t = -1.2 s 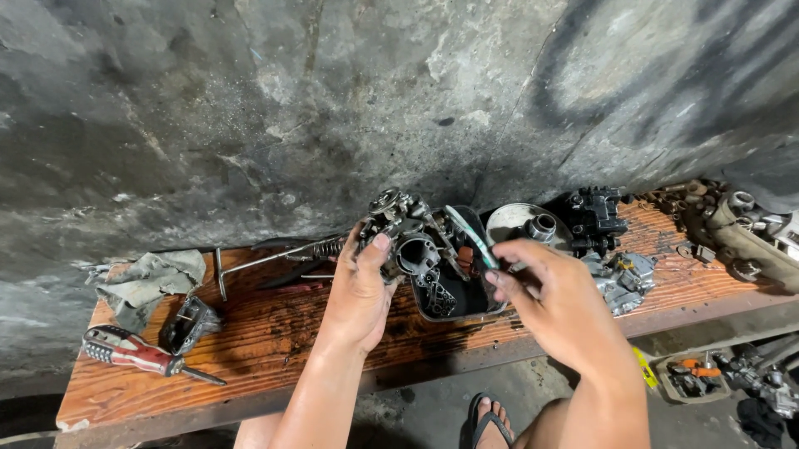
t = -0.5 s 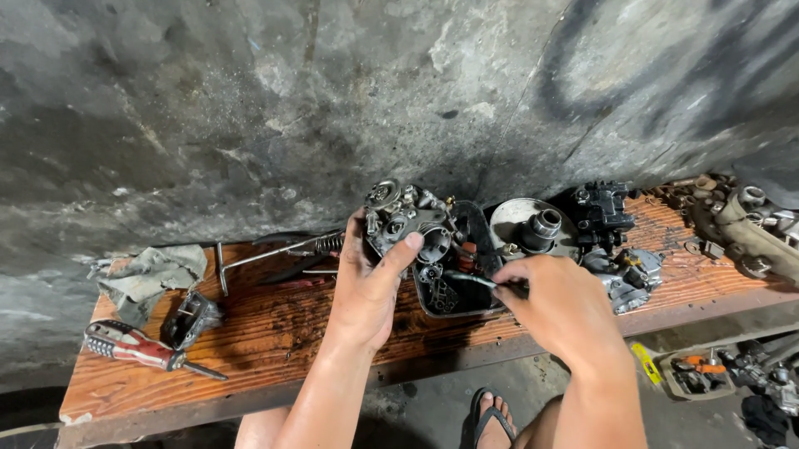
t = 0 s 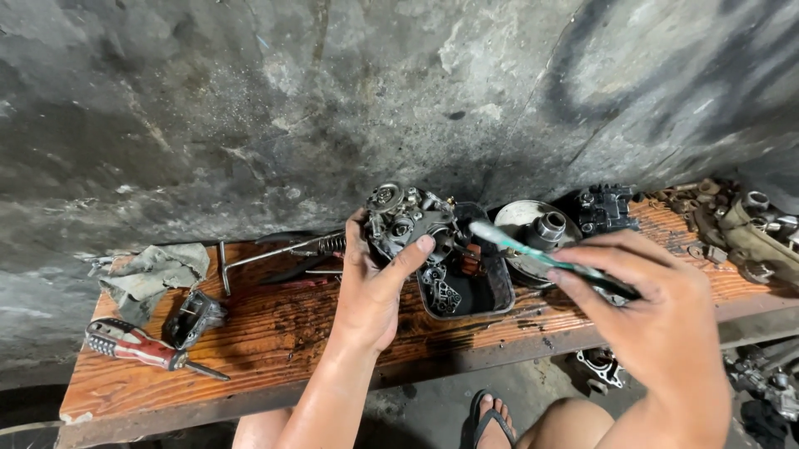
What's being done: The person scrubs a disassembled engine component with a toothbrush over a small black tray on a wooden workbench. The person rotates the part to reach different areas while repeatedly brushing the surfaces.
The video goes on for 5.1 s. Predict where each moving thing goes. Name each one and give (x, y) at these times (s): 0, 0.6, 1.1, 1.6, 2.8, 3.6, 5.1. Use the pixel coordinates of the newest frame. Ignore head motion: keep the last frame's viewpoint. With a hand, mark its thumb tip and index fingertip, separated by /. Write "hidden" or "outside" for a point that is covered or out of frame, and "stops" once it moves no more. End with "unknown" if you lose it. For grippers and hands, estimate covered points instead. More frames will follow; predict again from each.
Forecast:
metal carburetor body: (408, 224) (417, 229) (426, 232) (418, 229) (404, 218) (419, 217) (411, 216)
green and white toothbrush: (543, 257) (509, 262) (545, 280) (495, 284) (534, 275) (492, 268) (526, 265)
left hand: (424, 242)/(377, 199) (442, 260)/(399, 210) (452, 263)/(411, 215) (444, 264)/(401, 212) (409, 232)/(370, 203) (423, 236)/(389, 215) (420, 237)/(383, 204)
right hand: (552, 281)/(553, 258) (540, 287)/(536, 265) (566, 303)/(565, 277) (522, 306)/(514, 283) (548, 293)/(542, 273) (505, 286)/(495, 262) (543, 281)/(538, 263)

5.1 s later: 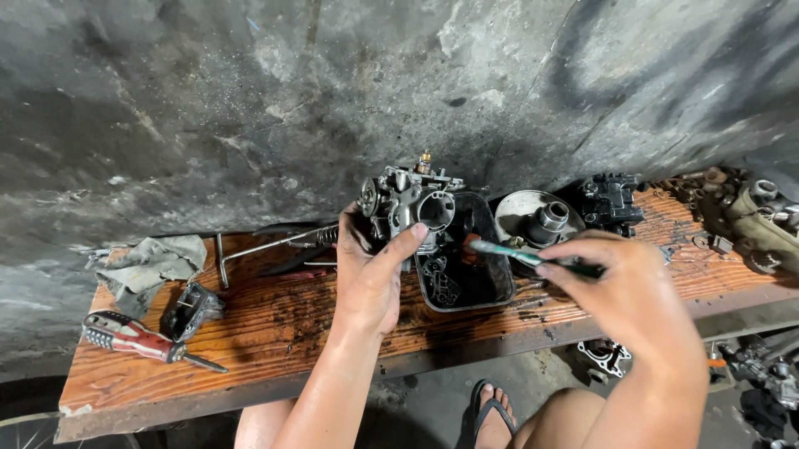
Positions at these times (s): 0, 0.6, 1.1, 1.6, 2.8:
metal carburetor body: (409, 208) (412, 207) (422, 211) (427, 208) (436, 215)
green and white toothbrush: (527, 258) (501, 285) (489, 264) (492, 267) (497, 281)
left hand: (419, 230)/(381, 195) (421, 230)/(385, 196) (439, 235)/(392, 201) (445, 232)/(394, 194) (457, 259)/(396, 204)
right hand: (544, 274)/(539, 255) (512, 295)/(510, 279) (495, 278)/(485, 258) (498, 284)/(489, 262) (508, 298)/(494, 277)

